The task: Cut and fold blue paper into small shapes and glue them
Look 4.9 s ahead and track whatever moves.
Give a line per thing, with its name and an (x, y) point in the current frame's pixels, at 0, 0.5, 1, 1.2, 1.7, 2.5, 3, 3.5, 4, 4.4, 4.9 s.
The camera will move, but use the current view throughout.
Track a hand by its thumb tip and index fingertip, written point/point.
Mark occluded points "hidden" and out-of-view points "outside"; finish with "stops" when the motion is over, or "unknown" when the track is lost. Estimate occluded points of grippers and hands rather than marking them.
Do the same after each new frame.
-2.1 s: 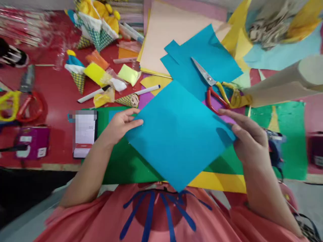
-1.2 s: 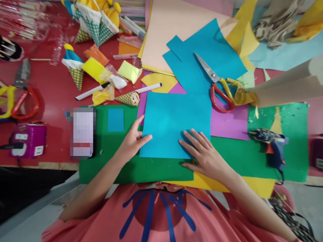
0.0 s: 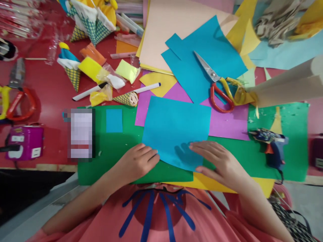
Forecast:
blue paper sheet: (177, 131) (175, 123) stops
left hand: (155, 158)/(157, 159) (159, 135)/(159, 135) (167, 142)/(173, 127) (171, 146)/(175, 127) unknown
right hand: (195, 168)/(189, 149) (190, 158)/(179, 149) (182, 145)/(176, 132) (181, 143)/(178, 128) (183, 139)/(183, 123) (183, 138)/(182, 122) (177, 152)/(172, 139) (177, 151)/(171, 140) (184, 152)/(179, 142) (202, 153)/(197, 144) (205, 155)/(201, 145)

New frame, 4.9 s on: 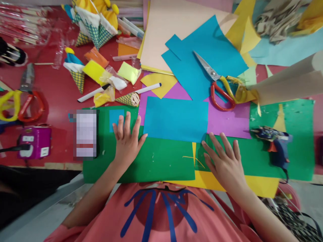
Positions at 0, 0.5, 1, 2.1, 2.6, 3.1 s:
blue paper sheet: (176, 120) (176, 119) (187, 128) (180, 83) (170, 88) (158, 82)
left hand: (146, 135)/(139, 117) (145, 135)/(141, 118) (148, 134)/(156, 123) (171, 108)/(170, 95) (166, 103)/(174, 105) (157, 108)/(153, 106)
right hand: (206, 153)/(202, 143) (207, 150)/(204, 137) (206, 136)/(207, 137) (191, 125)/(195, 125) (174, 142)/(169, 132) (217, 97)/(225, 76)

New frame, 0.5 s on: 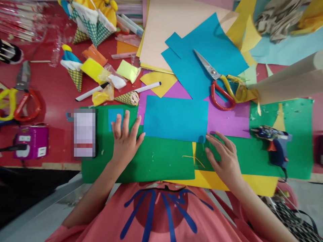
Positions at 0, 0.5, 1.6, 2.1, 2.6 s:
blue paper sheet: (176, 118) (187, 128) (180, 82) (170, 87) (158, 80)
left hand: (145, 134)/(141, 118) (148, 133)/(156, 123) (172, 107)/(170, 94) (166, 103)/(174, 104) (157, 107)/(153, 105)
right hand: (207, 149)/(205, 137) (207, 135)/(207, 137) (191, 124)/(195, 124) (174, 141)/(170, 132) (218, 97)/(225, 75)

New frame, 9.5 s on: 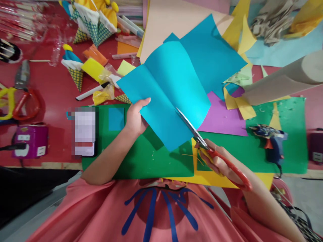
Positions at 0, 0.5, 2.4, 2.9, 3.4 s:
blue paper sheet: (167, 94) (167, 96) (180, 90) (181, 92) (188, 101)
left hand: (149, 98)/(148, 94) (151, 99)/(150, 94) (153, 100)/(150, 98) (158, 101)/(153, 97) (169, 112)/(159, 100)
right hand: (217, 158)/(196, 150) (209, 155)/(193, 148) (206, 155)/(192, 149) (207, 156)/(190, 147) unknown

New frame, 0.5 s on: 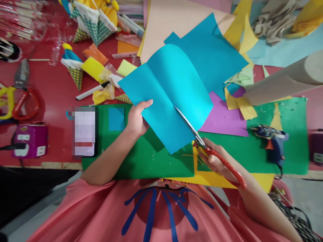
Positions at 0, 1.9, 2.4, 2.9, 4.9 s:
blue paper sheet: (168, 96) (181, 90) (182, 92) (189, 102) (196, 104)
left hand: (151, 99)/(151, 94) (153, 100)/(150, 98) (158, 101)/(154, 97) (169, 112)/(160, 99) (160, 111)/(162, 109)

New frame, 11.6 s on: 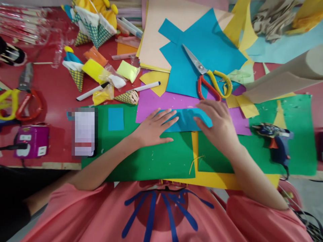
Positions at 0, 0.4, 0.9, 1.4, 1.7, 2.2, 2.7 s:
left hand: (172, 138)/(178, 118) (171, 134)/(174, 117) (162, 127)/(165, 127) (166, 126)/(167, 122) (161, 122)/(165, 123) (161, 133)/(159, 139) (173, 144)/(174, 127)
right hand: (197, 117)/(193, 106) (181, 118)/(175, 119) (173, 131)/(174, 124) (172, 136)/(173, 135) (174, 132)/(174, 134) (174, 132)/(175, 134) (177, 130)/(177, 132)

